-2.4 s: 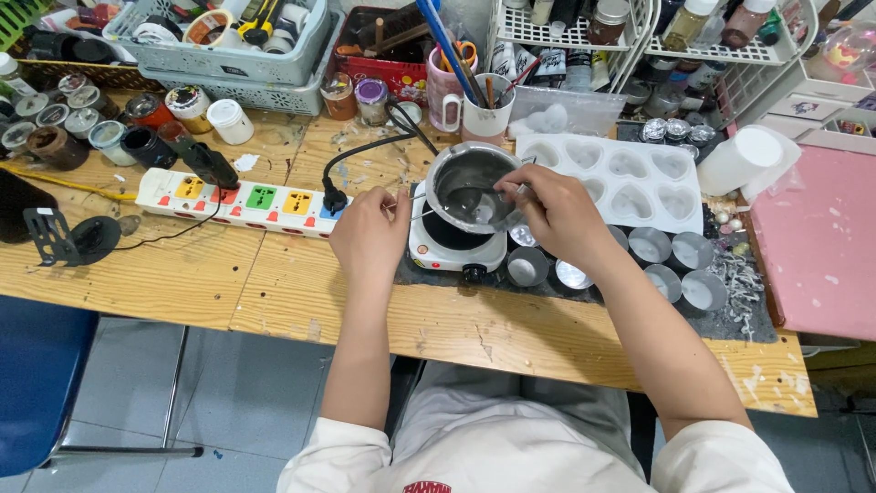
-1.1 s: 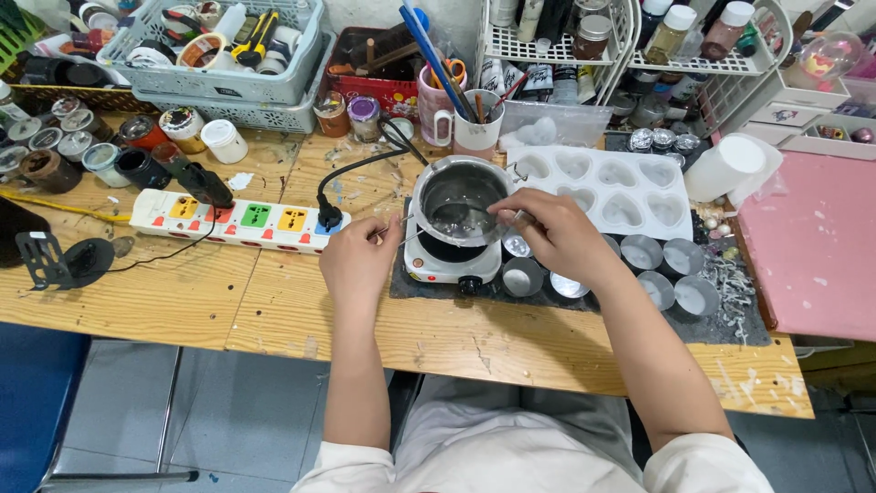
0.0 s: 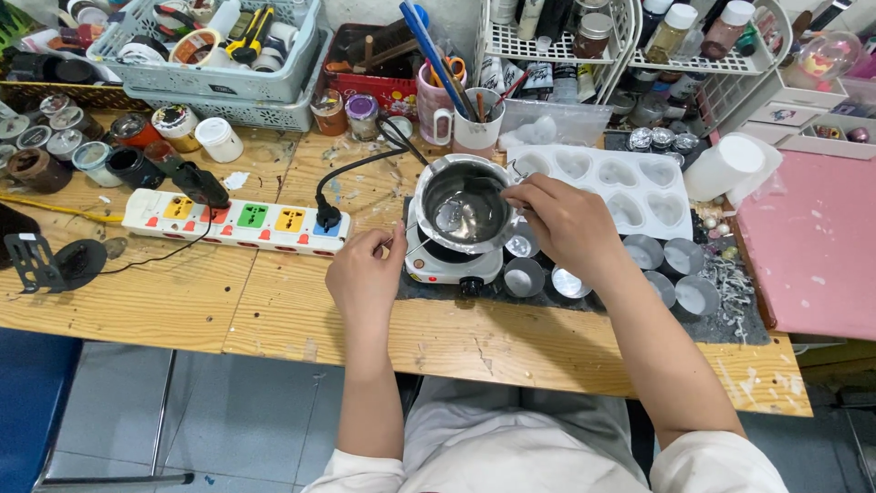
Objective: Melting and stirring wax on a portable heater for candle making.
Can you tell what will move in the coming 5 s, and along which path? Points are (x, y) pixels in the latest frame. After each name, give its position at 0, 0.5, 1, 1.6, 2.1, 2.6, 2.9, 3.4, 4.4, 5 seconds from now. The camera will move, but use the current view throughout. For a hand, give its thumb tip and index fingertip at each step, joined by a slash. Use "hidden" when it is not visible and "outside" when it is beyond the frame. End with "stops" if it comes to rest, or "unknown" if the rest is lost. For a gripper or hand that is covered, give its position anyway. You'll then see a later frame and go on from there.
metal stirring spoon: (493, 199) (490, 200) (500, 216) (501, 212) (503, 211) (504, 218) (500, 217) (503, 207) stops
right hand: (526, 209)/(511, 195) (532, 200)/(523, 195) (538, 230)/(528, 217) (540, 234)/(530, 222) (548, 240)/(532, 225) (545, 241)/(531, 226) (542, 239)/(528, 224) (543, 231)/(531, 220) stops

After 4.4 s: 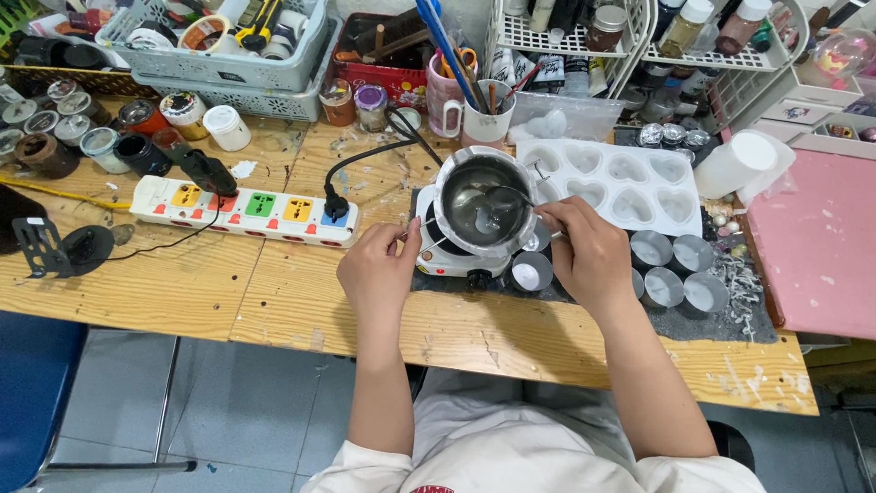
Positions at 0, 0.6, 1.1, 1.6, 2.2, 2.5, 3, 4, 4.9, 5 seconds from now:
metal stirring spoon: (516, 197) (518, 193) (510, 219) (514, 201) (515, 199) (509, 215) (504, 219) (502, 195) (504, 188) (506, 186)
left hand: (417, 222)/(405, 236) (416, 222)/(405, 236) (417, 222)/(406, 233) (415, 222)/(404, 234) (416, 222)/(406, 235) (416, 223)/(406, 236) (410, 233)/(400, 252) (432, 261)/(411, 274) stops
right hand: (552, 224)/(541, 212) (551, 224)/(543, 210) (538, 230)/(523, 213) (547, 228)/(533, 211) (546, 209)/(538, 203) (546, 232)/(533, 213) (542, 217)/(532, 211) (540, 218)/(523, 198) (540, 212)/(532, 197) (541, 213)/(531, 198)

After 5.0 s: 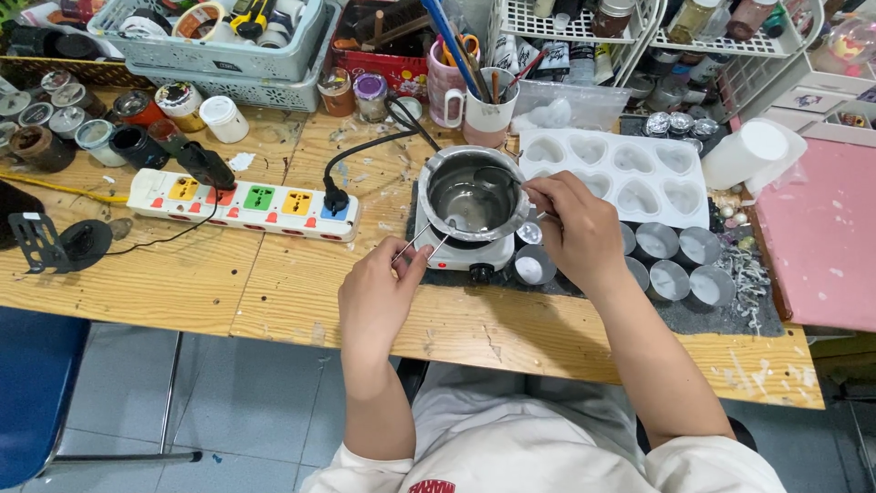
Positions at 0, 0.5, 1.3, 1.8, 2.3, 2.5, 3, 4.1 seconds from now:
metal stirring spoon: (504, 175) (505, 181) (513, 168) (515, 188) (503, 178) (507, 196) (508, 173) (508, 186)
left hand: (430, 253)/(410, 266) (430, 253)/(410, 265) (419, 244)/(407, 241) (410, 228)/(405, 227) (409, 235)/(405, 230) (411, 234)/(406, 231) (421, 246)/(414, 245) (465, 292)/(439, 267)
right hand: (540, 203)/(530, 187) (543, 185)/(538, 178) (553, 160)/(547, 158) (536, 201)/(526, 191) (550, 222)/(529, 205) (554, 230)/(540, 214) (556, 222)/(535, 200) (541, 198)/(531, 187)

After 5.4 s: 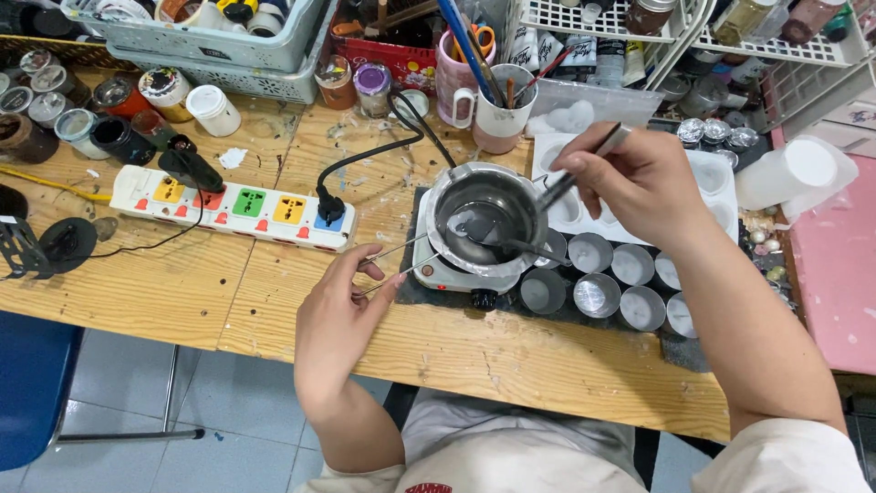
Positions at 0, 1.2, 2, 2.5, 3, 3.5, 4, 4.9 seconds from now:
steel melting pot with wire handle: (486, 219) (477, 220) (488, 215) (475, 201) (477, 201) (481, 204) (478, 208) (486, 206)
metal tweezers: (578, 171) (490, 198) (575, 186) (806, 233) (811, 282) (685, 238) (495, 197) (532, 177)
right hand: (573, 157)/(561, 166) (488, 211)/(483, 199) (574, 189)/(577, 181) (806, 230)/(822, 234) (807, 276)/(825, 279) (679, 244)/(711, 237) (493, 211)/(494, 194) (522, 190)/(533, 174)

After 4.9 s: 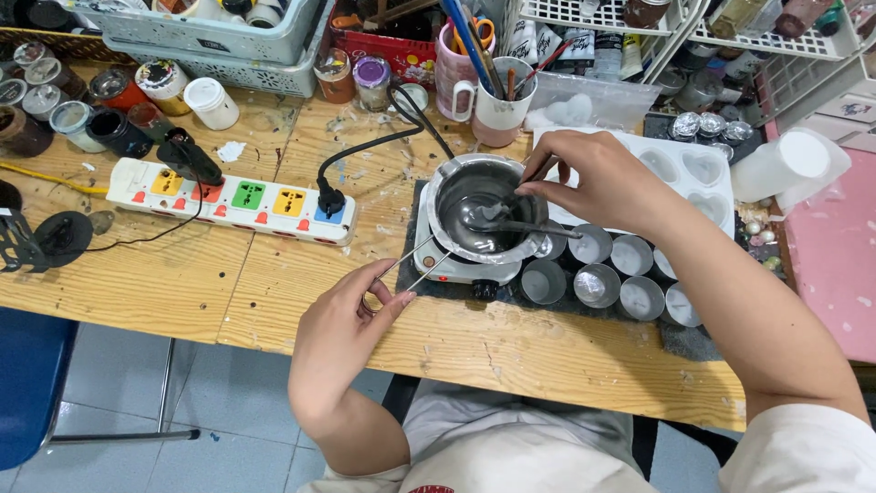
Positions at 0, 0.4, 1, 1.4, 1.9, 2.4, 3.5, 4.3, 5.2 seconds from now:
metal tweezers: (531, 179) (530, 174) (526, 173) (526, 184) (534, 186) (532, 192) (536, 189) (565, 185) (802, 279)
left hand: (411, 301)/(391, 261) (411, 301)/(393, 260) (412, 302)/(392, 260) (413, 301)/(391, 261) (413, 302)/(391, 261) (412, 302)/(392, 262) (414, 303)/(393, 263) (415, 305)/(394, 265) (419, 308)/(399, 281)
right hand: (522, 192)/(532, 177) (518, 189)/(532, 172) (516, 186)/(522, 171) (520, 202)/(524, 185) (530, 201)/(534, 186) (526, 209)/(531, 194) (529, 207)/(533, 191) (560, 196)/(563, 184) (787, 290)/(805, 284)

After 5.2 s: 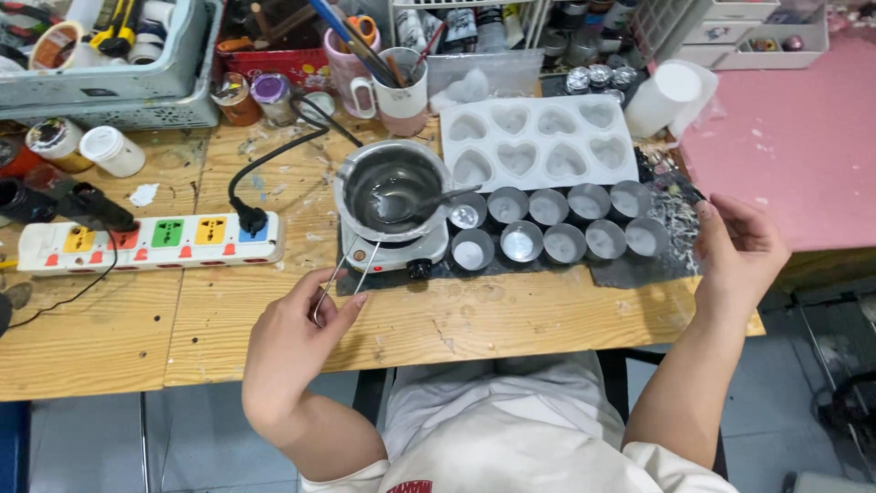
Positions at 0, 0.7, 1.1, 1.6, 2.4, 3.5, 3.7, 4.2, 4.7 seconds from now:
metal stirring spoon: (438, 200) (438, 200) (427, 209) (411, 211) (412, 202) (421, 192) (427, 183) (434, 192) (434, 176)
metal tweezers: (698, 196) (692, 234) (677, 258) stops
left hand: (365, 302)/(342, 281) (376, 306)/(353, 284) (378, 314)/(358, 290) (381, 311)/(361, 285) (381, 310)/(360, 287) (383, 311)/(364, 287) (393, 314)/(370, 292) (410, 297)/(388, 295) (406, 278)/(405, 288)
right hand: (693, 210)/(707, 202) (679, 230)/(690, 229) (471, 204)/(459, 189) (447, 204)/(439, 197) (438, 194)/(434, 189) (458, 182)/(451, 180) (463, 171)/(454, 163) (473, 173)/(461, 160) (561, 253)/(581, 201)

